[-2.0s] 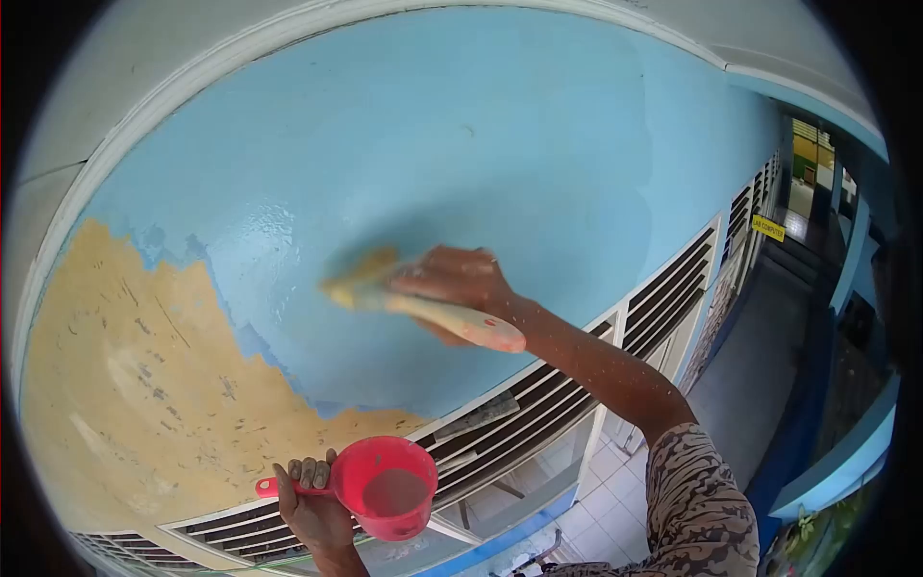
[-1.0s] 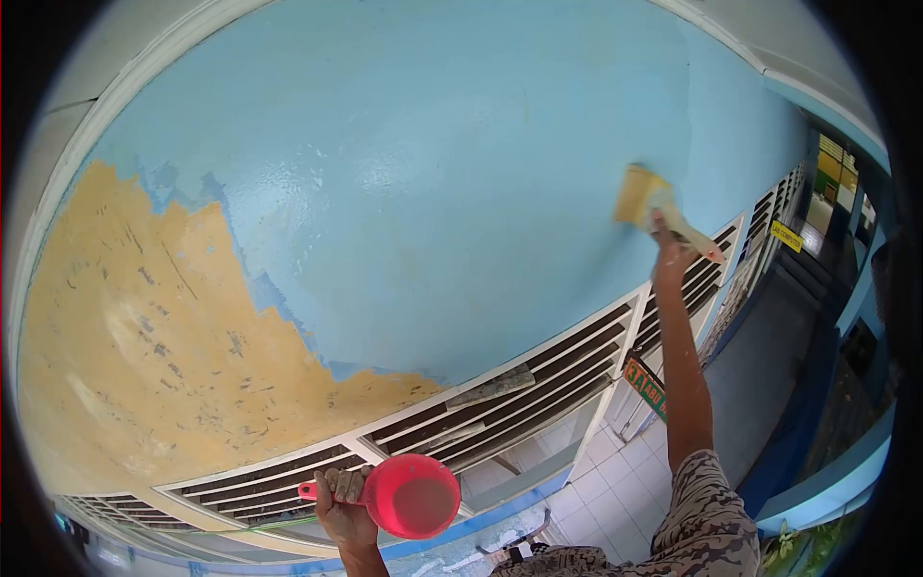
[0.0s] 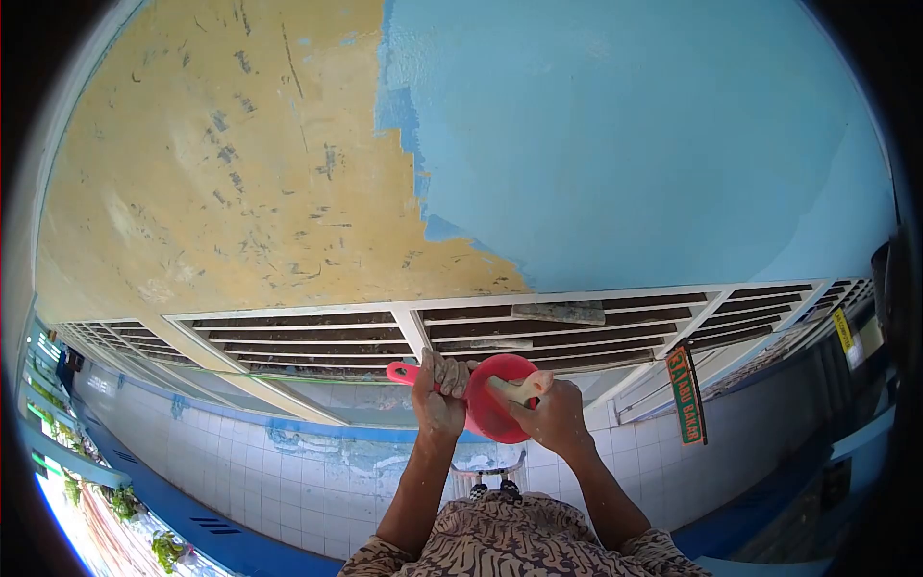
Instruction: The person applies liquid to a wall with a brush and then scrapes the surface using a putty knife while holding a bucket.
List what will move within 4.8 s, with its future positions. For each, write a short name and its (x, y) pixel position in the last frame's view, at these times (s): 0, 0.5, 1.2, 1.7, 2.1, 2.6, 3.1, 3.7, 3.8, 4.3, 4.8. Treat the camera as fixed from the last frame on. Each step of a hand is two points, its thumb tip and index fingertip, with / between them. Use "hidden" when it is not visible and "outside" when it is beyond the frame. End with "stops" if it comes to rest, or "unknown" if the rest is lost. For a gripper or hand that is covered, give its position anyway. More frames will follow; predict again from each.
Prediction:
wide wooden-handled paint brush: (516, 389) (517, 390) (527, 392) (536, 385) (559, 389) (567, 394) (582, 391) (623, 375) (608, 382) (703, 195) hidden
pink plastic dipper bucket with handle: (502, 398) (491, 403) (476, 389) (476, 384) (499, 384) (524, 379) (516, 391) (513, 395) (512, 395) (498, 399) (484, 410)
left hand: (419, 350)/(433, 380) (408, 358)/(425, 387) (385, 355)/(405, 385) (379, 349)/(399, 379) (400, 341)/(416, 374) (426, 330)/(444, 365) (430, 343)/(445, 375) (426, 345)/(438, 376) (427, 345)/(439, 377) (405, 351)/(420, 381) (395, 371)/(408, 398)
right hand: (503, 399)/(520, 392) (505, 394)/(520, 386) (532, 396)/(540, 381) (580, 384)/(572, 369) (572, 397)/(579, 375) (559, 412)/(583, 388) (593, 393)/(602, 378) (634, 367)/(635, 364) (625, 373)/(625, 368) (736, 220)/(725, 193) unknown

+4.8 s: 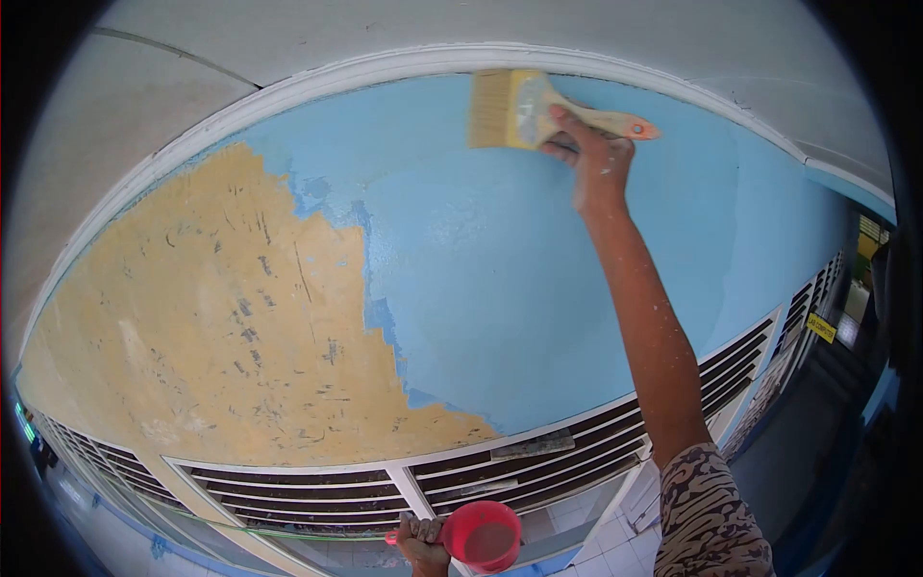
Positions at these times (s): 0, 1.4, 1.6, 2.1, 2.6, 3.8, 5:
wide wooden-handled paint brush: (545, 111) hidden (655, 113) (634, 151) (608, 194) (514, 399) (617, 210)
pink plastic dipper bucket with handle: (482, 537) hidden (405, 525) (449, 433) (399, 400) (331, 423) (300, 462)

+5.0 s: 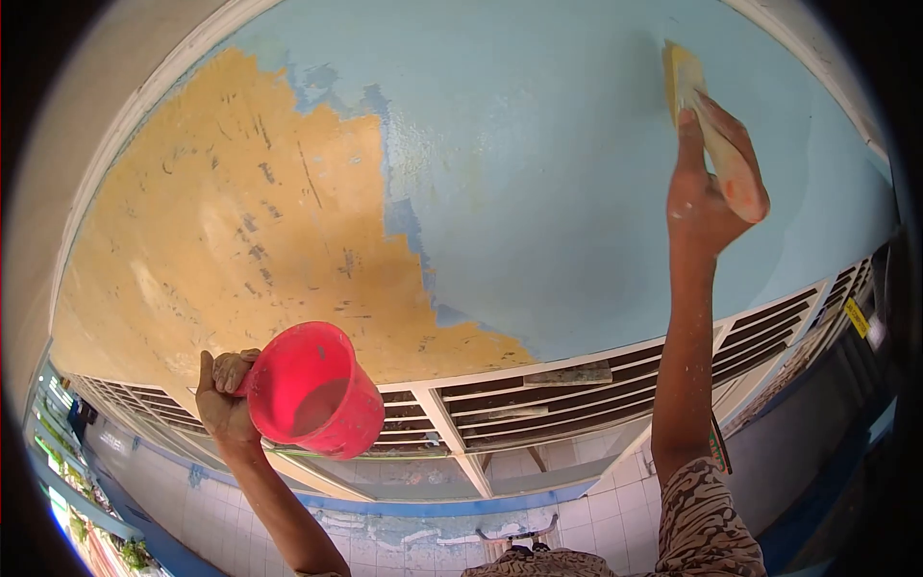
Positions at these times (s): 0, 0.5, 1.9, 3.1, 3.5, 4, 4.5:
wide wooden-handled paint brush: (704, 118) (459, 309) (551, 390) (771, 327) (609, 385) (789, 252) (827, 141)
pink plastic dipper bucket with handle: (313, 391) (301, 411) (366, 361) (392, 436) (431, 422) (397, 438) (406, 439)
left hand: (202, 347)/(213, 381) (195, 373)/(208, 406) (264, 302)/(264, 340) (297, 379)/(305, 416) (336, 364)/(342, 399) (298, 388)/(308, 422) (309, 387)/(317, 419)
right hand: (668, 124)/(684, 108) (467, 330)/(467, 314) (560, 401)/(556, 396) (765, 326)/(770, 324) (616, 389)/(622, 382) (788, 254)/(793, 251) (835, 147)/(834, 151)

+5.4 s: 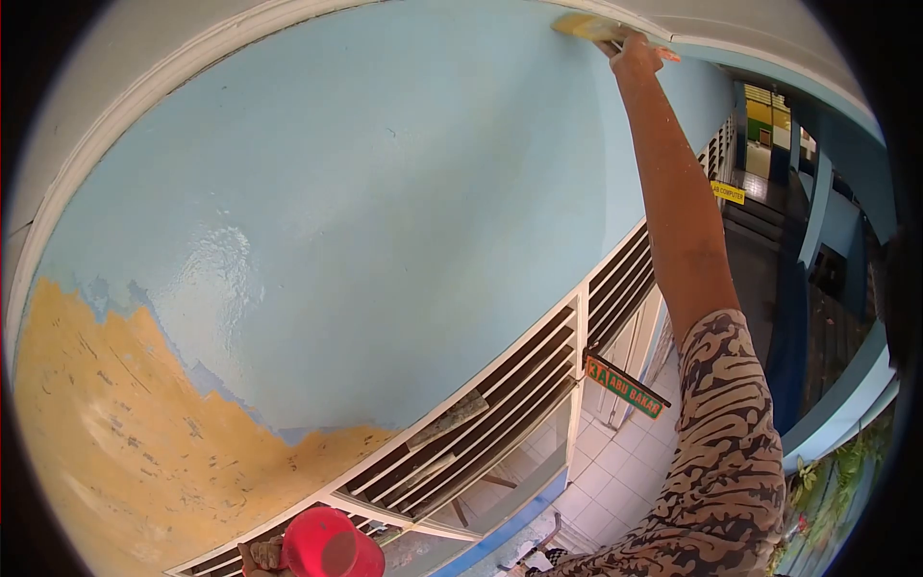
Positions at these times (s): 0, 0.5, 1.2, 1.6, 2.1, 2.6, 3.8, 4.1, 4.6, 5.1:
wide wooden-handled paint brush: (609, 33) (632, 232) (604, 19) (602, 44) (638, 260) (627, 253) (622, 172) (380, 329) (580, 273) (447, 513)
pink plastic dipper bucket with handle: (330, 545) (322, 542) (317, 555) (326, 552) (341, 556) (351, 569) outside (407, 567) (416, 568) (424, 538)
left hand: (237, 545)/(256, 566) (227, 539)/(247, 562) (238, 574)/outside (243, 568)/outside (251, 553)/(267, 575) (264, 575)/outside outside (316, 571)/outside (324, 570)/outside (333, 529)/(358, 549)
right hand: (619, 32)/(625, 40) (638, 219)/(645, 226) (619, 21)/(618, 30) (612, 40)/(623, 51) (640, 249)/(644, 252) (635, 228)/(642, 233) (602, 174)/(609, 168) (385, 356)/(378, 349) (564, 281)/(569, 277) (457, 522)/(450, 512)

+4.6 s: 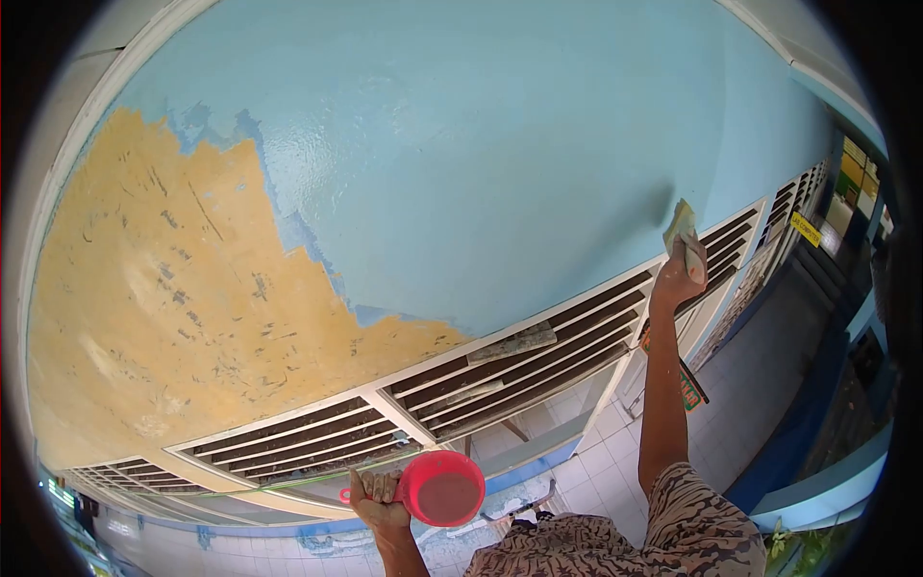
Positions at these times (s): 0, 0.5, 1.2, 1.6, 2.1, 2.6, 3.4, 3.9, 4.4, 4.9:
wide wooden-handled paint brush: (684, 237) (510, 430) (506, 436) (540, 291) outside (559, 91) (665, 182) (534, 338) (630, 246) (748, 145)
pink plastic dipper bucket with handle: (441, 488) (470, 455) (483, 439) (489, 405) (473, 420) (433, 491) (432, 498) (440, 482) (439, 485) (434, 489)
left hand: (345, 471)/(364, 493) (376, 427)/(395, 454) (390, 412)/(409, 438) (378, 361)/(393, 390) (362, 385)/(377, 414) (347, 477)/(363, 495) (346, 488)/(363, 504) (354, 470)/(371, 490) (351, 472)/(369, 493) (349, 475)/(367, 497)
right hand: (668, 239)/(672, 236) (518, 442)/(515, 430) (512, 450)/(511, 437) (545, 299)/(547, 280) outside (568, 112)/(564, 92) (671, 194)/(676, 190) (535, 352)/(537, 343) (623, 260)/(628, 253) (738, 142)/(742, 139)

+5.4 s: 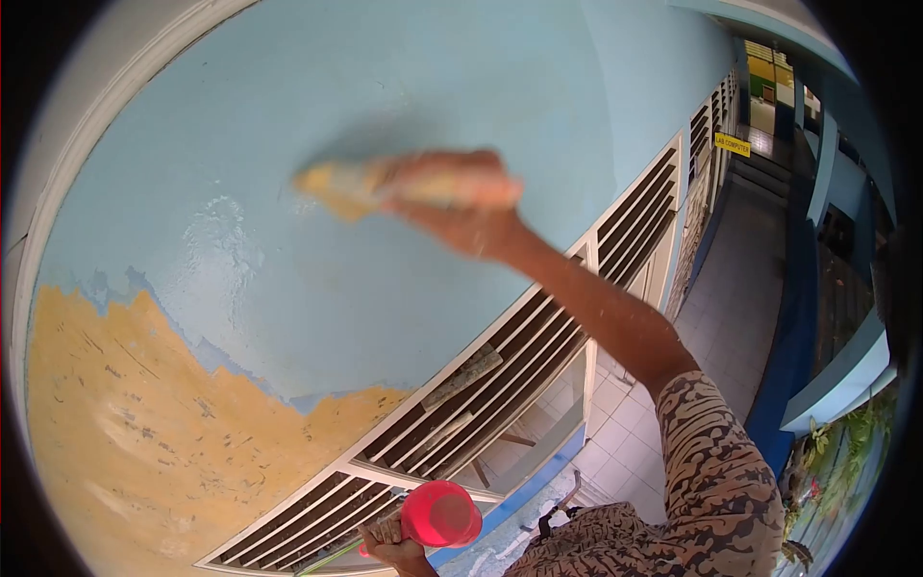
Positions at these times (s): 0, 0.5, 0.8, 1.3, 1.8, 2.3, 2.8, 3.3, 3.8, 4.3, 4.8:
wide wooden-handled paint brush: (392, 186) (295, 106) (185, 183) (234, 81) (324, 11) (158, 298) (620, 123) outside (611, 245) (403, 391) (622, 226)
pink plastic dipper bucket with handle: (440, 515) (435, 528) (425, 514) (364, 519) (231, 456) (249, 431) (245, 426) (258, 431) (315, 489) (348, 499) (352, 540)
left hand: (355, 528)/(378, 545) (354, 542)/(378, 555) (342, 533)/(367, 547) (275, 540)/(300, 554) (142, 485)/(159, 502) (147, 453)/(166, 477) (151, 442)/(168, 471) (165, 445)/(181, 475) (218, 491)/(236, 520) (249, 506)/(269, 534) (263, 545)/(285, 569)
right hand: (398, 196)/(401, 182) (285, 130)/(286, 115) (165, 211)/(169, 188) (230, 106)/(217, 89) outside (172, 288)/(167, 287) (628, 118)/(629, 118) outside (617, 231)/(622, 228) (429, 392)/(419, 385) (616, 228)/(617, 223)

